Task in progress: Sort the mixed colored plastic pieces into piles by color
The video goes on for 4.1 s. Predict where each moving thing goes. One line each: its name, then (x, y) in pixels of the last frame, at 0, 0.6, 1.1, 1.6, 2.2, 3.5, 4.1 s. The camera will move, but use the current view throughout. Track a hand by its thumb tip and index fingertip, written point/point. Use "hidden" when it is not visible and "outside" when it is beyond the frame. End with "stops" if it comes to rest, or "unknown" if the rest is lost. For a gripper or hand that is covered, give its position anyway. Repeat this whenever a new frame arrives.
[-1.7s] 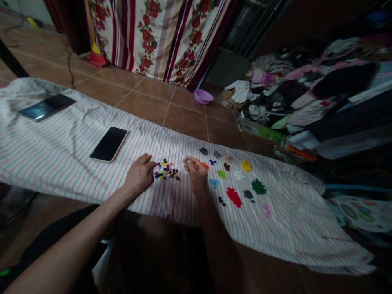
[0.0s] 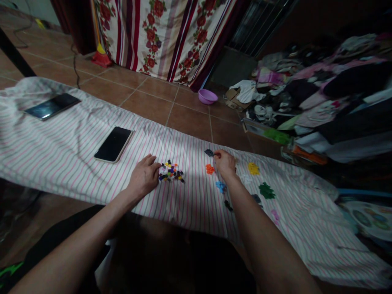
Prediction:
small gray plastic piece: hidden hidden hidden hidden (167, 163) (184, 164) (203, 160)
left hand: (157, 169)/(161, 167) (155, 169)/(161, 167) (152, 172)/(162, 168) (153, 171)/(162, 168) (154, 169)/(161, 166) (176, 174)/(178, 164) (175, 174)/(175, 165)
right hand: (217, 156)/(213, 154) (207, 154)/(204, 152) (171, 168)/(165, 164) (166, 167)/(163, 166) (168, 164)/(165, 165) (186, 168)/(181, 164) (206, 163)/(202, 160)

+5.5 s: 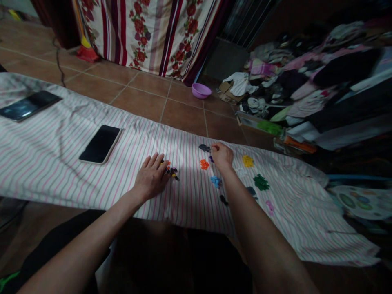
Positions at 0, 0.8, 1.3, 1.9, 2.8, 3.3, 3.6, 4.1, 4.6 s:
left hand: (167, 173)/(168, 163) (164, 174)/(165, 161) (156, 183)/(156, 165) (153, 183)/(153, 165) (145, 174)/(159, 167) (143, 177)/(162, 170) (146, 175)/(160, 167) (152, 172)/(162, 165) (150, 171)/(158, 165)
right hand: (214, 148)/(210, 147) (184, 170)/(179, 168) (178, 177)/(176, 176) (177, 176)/(174, 175) (180, 171)/(174, 170) (177, 172)/(169, 173) (180, 170)/(174, 169) (179, 172)/(173, 172) (177, 173)/(171, 171)

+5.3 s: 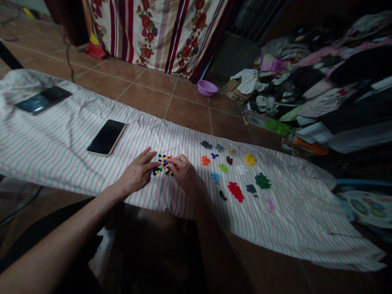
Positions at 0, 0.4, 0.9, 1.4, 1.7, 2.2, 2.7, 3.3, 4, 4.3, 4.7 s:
small purple plastic pieces: hidden hidden (166, 161) (171, 163) (172, 163) (188, 160) (218, 157) (219, 155) (214, 157) hidden hidden
left hand: (149, 168)/(160, 164) (150, 166)/(161, 162) (154, 166)/(165, 162) (158, 167)/(167, 163) (158, 164)/(165, 158) (159, 163)/(163, 157) (163, 167)/(164, 157) (163, 167)/(165, 157) (160, 165)/(163, 157) (156, 163)/(162, 155) (154, 162)/(160, 153)
right hand: (170, 164)/(165, 161) (168, 162)/(165, 162) (168, 162)/(167, 163) (173, 164)/(171, 164) (176, 165)/(171, 163) (190, 162)/(185, 159) (222, 160)/(220, 157) (222, 158)/(219, 155) (218, 160)/(215, 157) (185, 160)/(180, 159) (168, 160)/(163, 158)

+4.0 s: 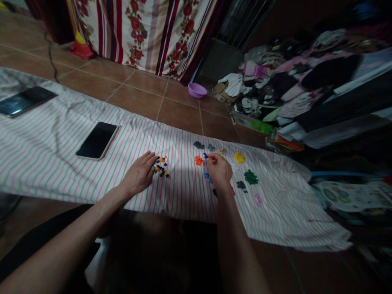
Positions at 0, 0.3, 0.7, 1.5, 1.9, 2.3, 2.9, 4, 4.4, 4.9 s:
small purple plastic piece: hidden hidden hidden hidden (163, 158) (174, 155) (186, 153) (211, 157) hidden hidden
right hand: (210, 160)/(207, 157) (179, 160)/(174, 160) (162, 161)/(158, 160) (159, 160)/(158, 161) (166, 160)/(163, 160) (176, 157)/(172, 157) (188, 156)/(184, 153) (214, 159)/(212, 157) (216, 157)/(214, 156) (176, 162)/(172, 161)

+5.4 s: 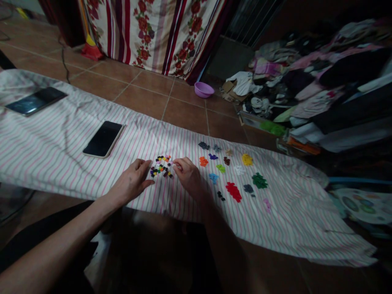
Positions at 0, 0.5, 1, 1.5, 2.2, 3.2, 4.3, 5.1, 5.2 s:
small pink plastic piece: hidden (172, 163) (174, 162) (177, 165) (228, 168) (268, 208) hidden hidden hidden
left hand: (152, 179)/(153, 163) (154, 165)/(157, 158) (155, 160)/(159, 157) (155, 160)/(159, 158) (155, 160)/(158, 158) (155, 161)/(157, 159) (153, 162)/(157, 160) (152, 171)/(158, 165) (152, 171)/(158, 166)
right hand: (176, 166)/(172, 166) (172, 163)/(171, 164) (177, 167)/(173, 165) (181, 170)/(176, 169) (229, 172)/(225, 169) (270, 213)/(268, 209) (267, 205)/(268, 199) (178, 161)/(169, 157) (174, 157)/(165, 154)

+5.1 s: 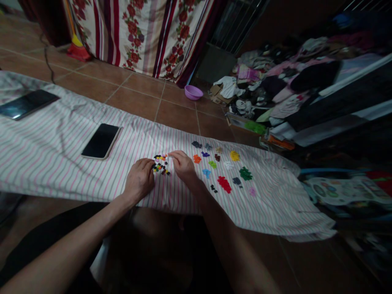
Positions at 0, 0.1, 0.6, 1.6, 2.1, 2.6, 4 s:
small pink plastic piece: (166, 155) (165, 155) (162, 156) (166, 158) (171, 170) (179, 181) (252, 196)
right hand: (175, 159)/(166, 156) (171, 156)/(162, 153) (164, 158)/(159, 157) (168, 161)/(167, 160) (172, 173)/(170, 171) (181, 186)/(177, 183) (253, 199)/(254, 197)

